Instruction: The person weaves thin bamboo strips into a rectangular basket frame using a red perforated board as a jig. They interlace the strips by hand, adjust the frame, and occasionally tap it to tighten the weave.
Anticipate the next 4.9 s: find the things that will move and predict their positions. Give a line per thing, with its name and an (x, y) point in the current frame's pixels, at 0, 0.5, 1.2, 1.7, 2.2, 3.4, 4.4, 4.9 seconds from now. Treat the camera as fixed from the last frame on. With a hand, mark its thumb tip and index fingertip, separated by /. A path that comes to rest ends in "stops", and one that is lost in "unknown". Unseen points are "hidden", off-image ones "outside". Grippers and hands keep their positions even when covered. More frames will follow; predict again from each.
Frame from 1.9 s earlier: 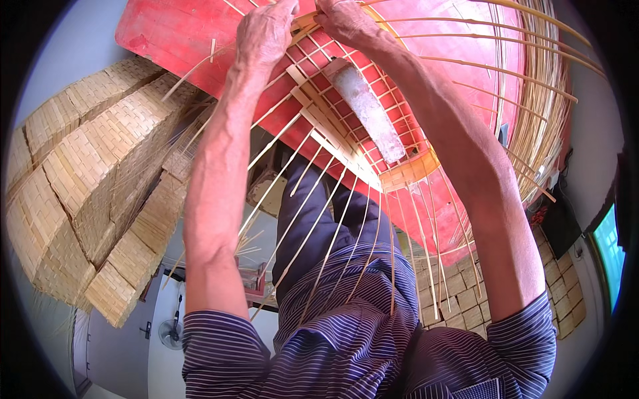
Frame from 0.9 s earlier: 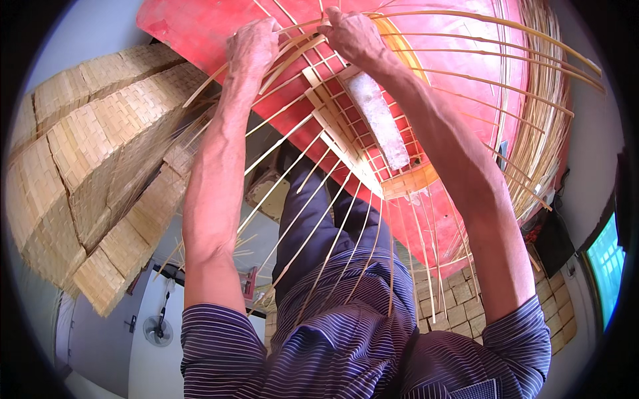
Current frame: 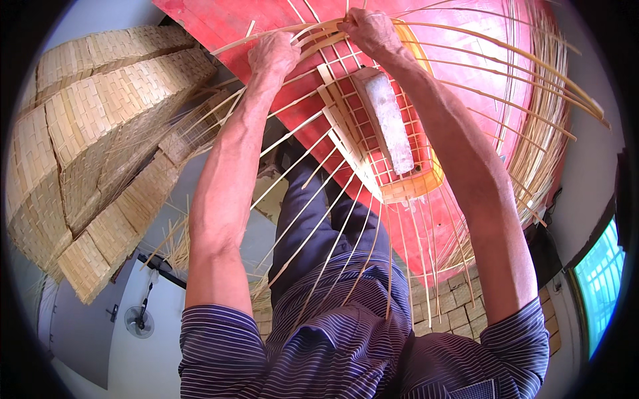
long flat bamboo strip: (374, 22) (376, 20) (379, 25) (373, 27) (378, 25) (341, 28) (330, 28) (335, 28)
left hand: (300, 47)/(291, 41) (310, 26)/(304, 38) (297, 36)/(297, 33) (291, 36)/(286, 34) (284, 27)/(280, 34) (297, 51)/(300, 58) (270, 44)/(268, 35) (287, 52)/(278, 55)
right hand: (338, 24)/(349, 22) (339, 46)/(349, 39) (317, 10)/(323, 11) (280, 27)/(307, 24) (348, 40)/(346, 33) (330, 29)/(337, 30) stops

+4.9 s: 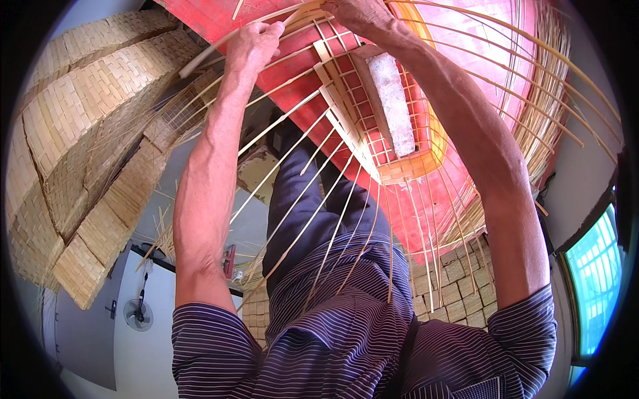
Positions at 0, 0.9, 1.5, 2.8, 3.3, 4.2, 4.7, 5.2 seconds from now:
long flat bamboo strip: (334, 3) outside hidden (307, 13) (345, 6) outside (370, 3) (342, 7)
left hand: (282, 27)/(271, 31) (258, 6)/(258, 4) outside outside outside/(310, 3) (307, 8)/(307, 7) (307, 9)/(309, 1) (311, 1)/(307, 7)
right hand: (331, 4)/(339, 4) outside outside (327, 2)/(328, 2) (384, 3)/(386, 1) (380, 7)/(377, 6) (398, 10)/(399, 12) outside

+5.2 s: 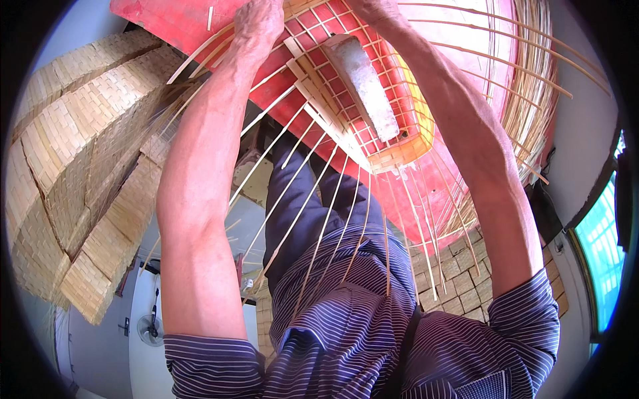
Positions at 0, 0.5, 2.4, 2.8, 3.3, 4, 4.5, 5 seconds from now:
woven bamboo basket frame: (355, 86) (354, 85) (340, 74) (340, 74) (340, 74) (346, 74) (393, 112) (414, 148)
gray-brown brick: (363, 88) (363, 88) (458, 195) (460, 181) (470, 184) stops
left hand: (274, 3)/(272, 10) (269, 9)/(267, 12) (198, 3)/outside (57, 171)/(40, 133) (184, 295)/(184, 297) (252, 250)/(244, 239) (253, 193)/(244, 176) (259, 50)/(246, 19)
right hand: outside outside (455, 198)/(464, 192) (460, 187)/(466, 180) (431, 193)/(429, 191) (346, 163)/(351, 157) (405, 188)/(401, 197) (429, 217)/(424, 216)

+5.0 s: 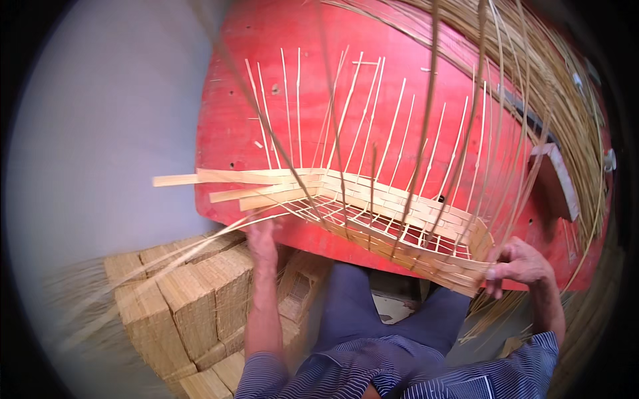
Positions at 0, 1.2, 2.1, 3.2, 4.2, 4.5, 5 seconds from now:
woven bamboo basket frame: (389, 224) (379, 205) (378, 198) (388, 191) (397, 195) (396, 202) (385, 212)
left hand: (268, 221)/(253, 206) (292, 221)/(288, 214) (294, 214)/(289, 206) (278, 227)/(281, 204) (287, 219)/(283, 204) (323, 245)/(305, 232) (326, 248)/(308, 234)
right hand: (489, 276)/(488, 278) (249, 285)/(252, 258) (259, 219)/(273, 208) (259, 187)/(270, 180) (272, 193)/(277, 186) (273, 188)/(280, 189) (296, 246)/(304, 240)

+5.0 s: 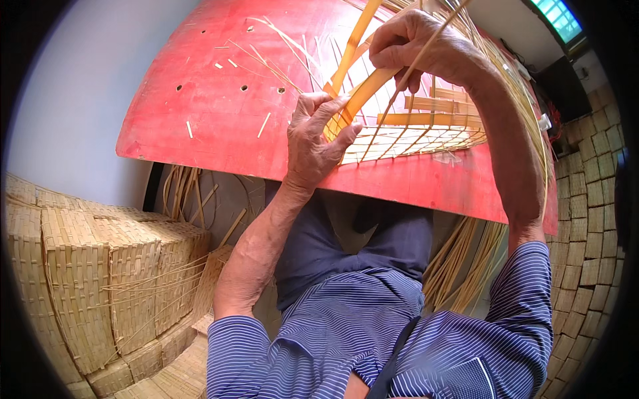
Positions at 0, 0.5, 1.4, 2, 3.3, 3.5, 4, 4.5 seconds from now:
woven bamboo basket frame: (409, 122) (421, 130) (439, 131) (432, 136) (431, 137) (432, 139) (439, 139) (442, 136)
left hand: (362, 128)/(345, 98) (347, 121)/(340, 99) (367, 104)/(368, 90) (372, 111)/(373, 99) (372, 117)/(378, 102) (370, 116)/(372, 100) (389, 93)/(381, 98) (366, 91)/(371, 75)
right hand: (371, 59)/(375, 63) (383, 94)/(401, 93) (388, 126)/(398, 122) (400, 109)/(401, 114) (393, 108)/(395, 109) (381, 120)/(386, 109) (378, 117)/(388, 111) (373, 118)/(392, 119)

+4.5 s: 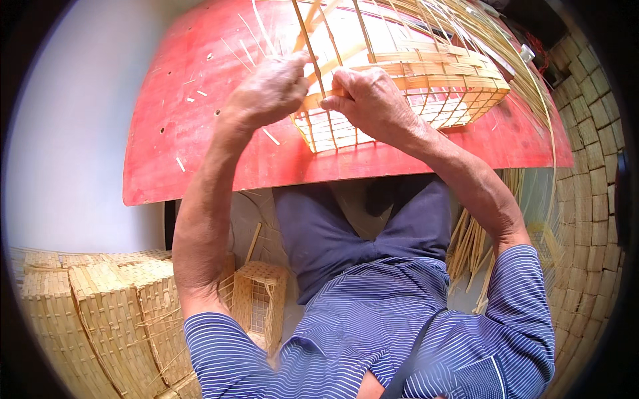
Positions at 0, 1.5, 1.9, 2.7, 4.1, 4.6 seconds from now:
woven bamboo basket frame: (401, 95) (411, 94) (412, 88) (411, 93) (420, 91) (405, 95)
left hand: (309, 80)/(312, 62) (330, 81)/(326, 72) (332, 75)/(326, 80) (335, 73)/(330, 83) (359, 109)/(361, 68) (363, 113)/(360, 77)
right hand: (325, 103)/(345, 96) (348, 52)/(342, 53) (344, 42)/(349, 57) (397, 106)/(371, 93) (402, 93)/(400, 70) (381, 76)/(383, 75)

